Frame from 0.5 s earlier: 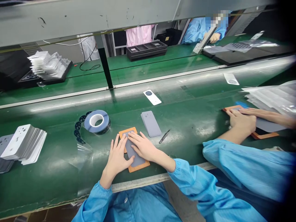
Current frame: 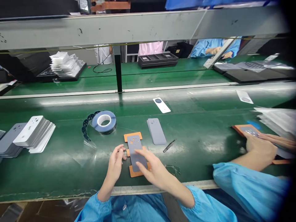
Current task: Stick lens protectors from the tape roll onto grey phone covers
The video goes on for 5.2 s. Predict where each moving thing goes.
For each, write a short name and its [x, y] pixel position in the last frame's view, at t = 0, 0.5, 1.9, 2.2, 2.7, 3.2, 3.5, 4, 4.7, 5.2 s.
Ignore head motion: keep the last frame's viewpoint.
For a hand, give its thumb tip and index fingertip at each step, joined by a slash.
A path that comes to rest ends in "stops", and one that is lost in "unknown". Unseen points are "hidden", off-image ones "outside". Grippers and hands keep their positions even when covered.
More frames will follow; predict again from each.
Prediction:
grey phone cover with white back: [137, 154] [132, 157] [140, 107] [144, 106] stops
round black lens protector: hidden hidden hidden hidden [99, 149] [125, 140] [132, 141] stops
clear tape strip of lens protectors: [86, 135] [86, 135] [86, 135] [95, 145] [96, 149] [87, 138] stops
left hand: [123, 149]/[124, 146] [120, 148]/[125, 146] [89, 152]/[91, 145] [96, 157]/[99, 145] [94, 156]/[99, 151] [87, 154]/[78, 147] [123, 145]/[121, 143] [130, 141]/[126, 142] stops
right hand: [139, 158]/[135, 148] [141, 155]/[137, 147] [133, 111]/[134, 110] [107, 137]/[107, 135] [98, 150]/[97, 147] [129, 142]/[128, 141] [136, 140]/[135, 141] stops

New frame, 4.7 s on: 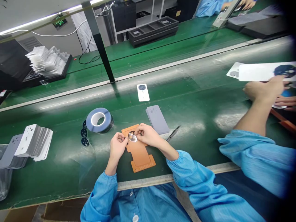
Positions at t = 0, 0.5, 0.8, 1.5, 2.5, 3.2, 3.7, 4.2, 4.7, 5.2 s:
grey phone cover with white back: [157, 120] [157, 120] [157, 120] [157, 120] [157, 120] [157, 120] [157, 120] [138, 144] [141, 147] [141, 147]
left hand: [128, 137]/[124, 139] [129, 136]/[124, 138] [129, 137]/[124, 138] [129, 137]/[123, 138] [129, 138]/[123, 138] [129, 138]/[123, 139] [127, 141]/[124, 141] [123, 145]/[122, 140] [136, 157]/[126, 138] [133, 155]/[130, 137]
right hand: [137, 135]/[135, 136] [137, 135]/[135, 136] [137, 136]/[136, 136] [139, 136]/[138, 136] [137, 135]/[140, 135] [148, 124]/[146, 121] [157, 114]/[153, 106] [135, 134]/[132, 128] [136, 140]/[129, 133] [136, 147]/[130, 137]

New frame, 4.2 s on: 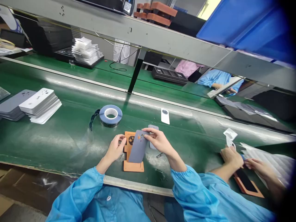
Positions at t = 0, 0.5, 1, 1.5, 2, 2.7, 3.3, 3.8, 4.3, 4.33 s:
grey phone cover with white back: [139, 146] [133, 152] [132, 152] [133, 150] [120, 154] [142, 110] [150, 111] stops
round black lens protector: [132, 140] hidden hidden hidden [118, 142] [142, 106] [149, 107] stops
round black lens protector: hidden hidden hidden hidden hidden hidden hidden [110, 139] [135, 134] [135, 134]
clear tape strip of lens protectors: [91, 125] [91, 125] [91, 125] [91, 125] [91, 125] [91, 125] [104, 138] [105, 137] [92, 119] [92, 119]
left hand: [126, 141]/[126, 137] [131, 157]/[129, 138] [129, 154]/[132, 138] [124, 146]/[125, 142] [115, 140]/[121, 144] [91, 134]/[84, 125] [102, 144]/[104, 133] [107, 137]/[108, 132] [117, 134]/[114, 128] [116, 134]/[113, 128]
right hand: [145, 135]/[142, 131] [136, 142]/[132, 135] [133, 149]/[131, 138] [138, 152]/[137, 144] [127, 157]/[124, 150] [143, 114]/[144, 111] [116, 131]/[115, 129] [115, 139]/[113, 139] [139, 138]/[138, 137] [140, 137]/[139, 136]

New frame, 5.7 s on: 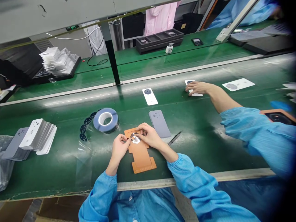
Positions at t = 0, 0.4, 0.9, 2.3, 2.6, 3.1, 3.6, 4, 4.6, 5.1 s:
grey phone cover with white back: [160, 123] [160, 123] [160, 123] [160, 123] [160, 123] [160, 123] [160, 123] [142, 146] [138, 153] [137, 154]
left hand: [131, 139]/[127, 140] [131, 140]/[126, 141] [130, 141]/[125, 141] [131, 140]/[125, 141] [131, 140]/[125, 141] [129, 141]/[125, 142] [127, 149]/[124, 153] [134, 155]/[125, 140] [140, 158]/[127, 138] [141, 157]/[133, 135]
right hand: [138, 134]/[137, 131] [137, 134]/[136, 132] [137, 133]/[139, 130] [140, 135]/[141, 131] [139, 136]/[141, 132] [153, 125]/[149, 120] [161, 116]/[157, 109] [146, 130]/[142, 123] [138, 139]/[133, 135] [139, 150]/[132, 138]

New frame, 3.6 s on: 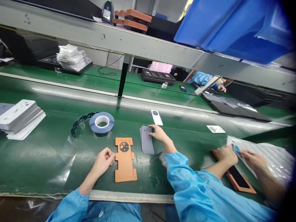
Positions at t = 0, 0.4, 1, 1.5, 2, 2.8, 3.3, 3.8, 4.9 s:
grey phone cover with white back: [147, 139] [131, 153] [126, 160] [126, 163] [125, 159] [124, 143] [138, 115] [136, 115] [146, 114]
round black lens protector: [124, 147] [124, 147] hidden hidden hidden [122, 131] [137, 110] [136, 111] [146, 110]
clear tape strip of lens protectors: [74, 132] [74, 132] [74, 132] [74, 132] [74, 132] [74, 132] [74, 132] [74, 132] [82, 149]
left hand: [116, 154]/[110, 157] [120, 161]/[115, 145] [125, 166]/[117, 144] [126, 165]/[124, 143] [123, 165]/[121, 149] [107, 145]/[107, 138] unknown
right hand: [149, 133]/[148, 127] [139, 139]/[136, 133] [129, 146]/[124, 142] [125, 158]/[122, 144] [126, 159]/[128, 147] [125, 148]/[125, 140] [137, 118]/[139, 118] [125, 117]/[128, 117] [86, 149]/[83, 144]

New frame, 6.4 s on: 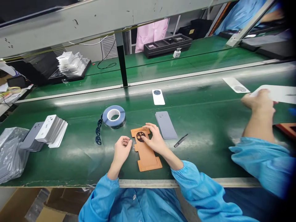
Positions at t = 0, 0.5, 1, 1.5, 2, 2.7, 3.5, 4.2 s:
grey phone cover with white back: [166, 125] [166, 125] [166, 125] [166, 125] [166, 125] [167, 125] [147, 144] [145, 149]
left hand: [131, 141]/[129, 141] [137, 137]/[133, 139] [137, 138]/[133, 139] [136, 138]/[133, 140] [136, 140]/[133, 141] [133, 151]/[133, 149] [143, 154]/[136, 140] [144, 157]/[134, 139]
right hand: [144, 136]/[143, 129] [143, 136]/[143, 128] [143, 136]/[143, 128] [147, 133]/[148, 126] [147, 135]/[147, 127] [162, 118]/[162, 110] [146, 131]/[141, 128] [144, 146]/[137, 136]

